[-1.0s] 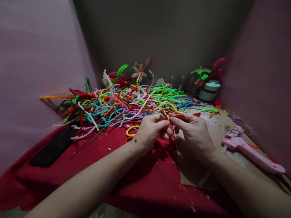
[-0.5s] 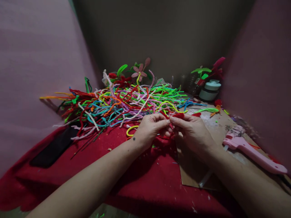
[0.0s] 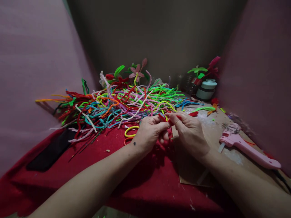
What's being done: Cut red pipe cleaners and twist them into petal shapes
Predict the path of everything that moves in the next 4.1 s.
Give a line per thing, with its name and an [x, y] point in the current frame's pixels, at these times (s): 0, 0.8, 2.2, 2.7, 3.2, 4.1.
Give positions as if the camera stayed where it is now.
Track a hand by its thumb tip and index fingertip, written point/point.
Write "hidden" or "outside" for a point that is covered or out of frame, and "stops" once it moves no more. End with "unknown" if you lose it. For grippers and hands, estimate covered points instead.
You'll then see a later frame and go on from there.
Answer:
red pipe cleaner petals: [166, 119] [165, 116] [173, 116] [172, 118] [173, 118] [170, 120]
left hand: [169, 124]/[168, 130] [164, 119]/[164, 128] [166, 127]/[169, 130] [166, 123]/[163, 125] [164, 125]/[162, 126] [164, 121]/[171, 132]
right hand: [168, 115]/[164, 122] [173, 111]/[166, 122] [167, 121]/[169, 124] stops

